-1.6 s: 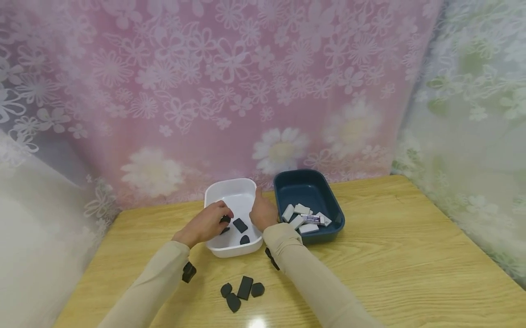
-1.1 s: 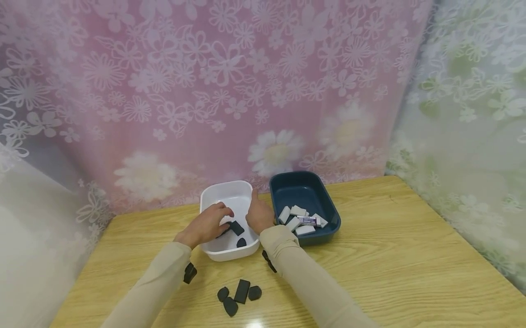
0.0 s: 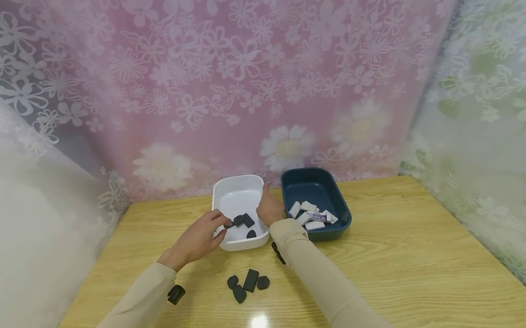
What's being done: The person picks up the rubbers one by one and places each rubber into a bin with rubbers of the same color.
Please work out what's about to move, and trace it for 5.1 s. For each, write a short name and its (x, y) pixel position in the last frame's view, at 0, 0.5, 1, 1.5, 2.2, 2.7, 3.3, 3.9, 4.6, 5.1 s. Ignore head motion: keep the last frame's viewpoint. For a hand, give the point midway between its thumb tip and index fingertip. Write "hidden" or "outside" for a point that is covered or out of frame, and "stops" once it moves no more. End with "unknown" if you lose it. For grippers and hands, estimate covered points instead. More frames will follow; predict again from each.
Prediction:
small black polygonal rubber: (233, 282) (233, 282) (233, 282) (231, 281) (225, 272) (220, 227) (228, 221) (231, 230) stops
left hand: (235, 229) (236, 262) (238, 278) (240, 285) (236, 275) (232, 232) (238, 224) (240, 225) (244, 253) (249, 293)

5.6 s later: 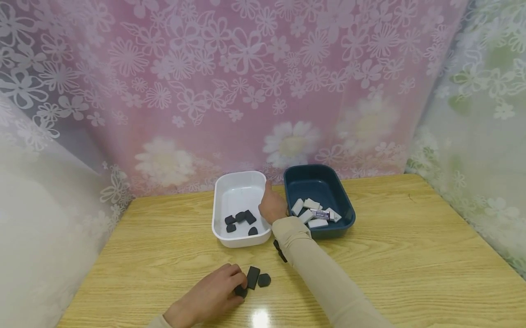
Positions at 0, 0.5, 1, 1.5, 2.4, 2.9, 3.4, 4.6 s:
black shield-shaped rubber: (240, 291) (239, 287) (236, 238) (237, 217) (246, 222) stops
left hand: (250, 293) (249, 288) (244, 243) (249, 219) (254, 216) (253, 218) (257, 237) (262, 276)

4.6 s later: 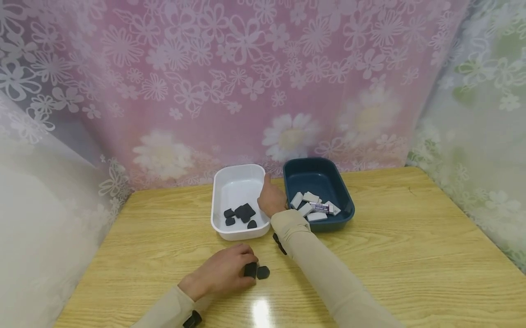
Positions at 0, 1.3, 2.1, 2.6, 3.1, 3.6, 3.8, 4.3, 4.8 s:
black rectangular rubber: (251, 270) (236, 194) (240, 203) stops
black hexagonal rubber: (263, 272) (263, 272) (263, 272) (263, 272) (264, 273) (266, 272) (266, 272) (260, 268) (244, 228)
left hand: (262, 270) (247, 196) (253, 205) (265, 262) (272, 275) (272, 273) (272, 273) (269, 270) (254, 231)

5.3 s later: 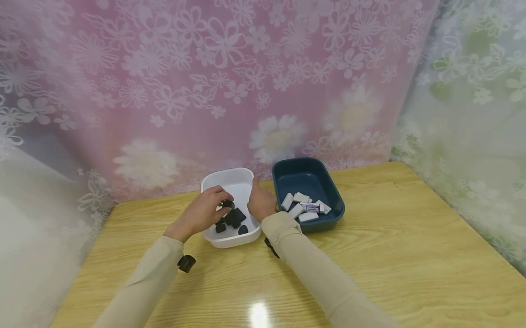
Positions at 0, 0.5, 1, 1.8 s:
left hand: (239, 206) (235, 197) (236, 198) (226, 194)

